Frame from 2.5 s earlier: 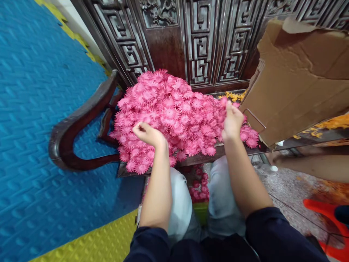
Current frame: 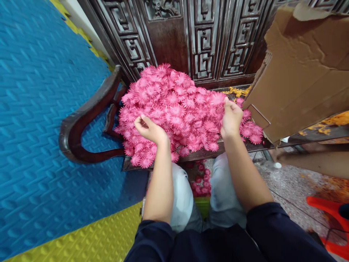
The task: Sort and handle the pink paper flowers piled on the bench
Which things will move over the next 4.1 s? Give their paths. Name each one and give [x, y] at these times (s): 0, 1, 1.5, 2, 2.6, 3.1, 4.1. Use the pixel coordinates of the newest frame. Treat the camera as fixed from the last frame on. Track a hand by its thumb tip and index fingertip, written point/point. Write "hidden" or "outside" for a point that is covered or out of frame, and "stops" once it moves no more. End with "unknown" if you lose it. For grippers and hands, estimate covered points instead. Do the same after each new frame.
pink paper flower: [223, 100] [195, 112] [189, 114] [194, 114] [195, 115] [193, 117] [201, 111]
right hand: [222, 98]/[216, 107] [195, 110]/[197, 114] [190, 114]/[193, 116] [195, 114]/[195, 115] [195, 115]/[196, 116] [193, 117]/[193, 118] [202, 110]/[201, 110]

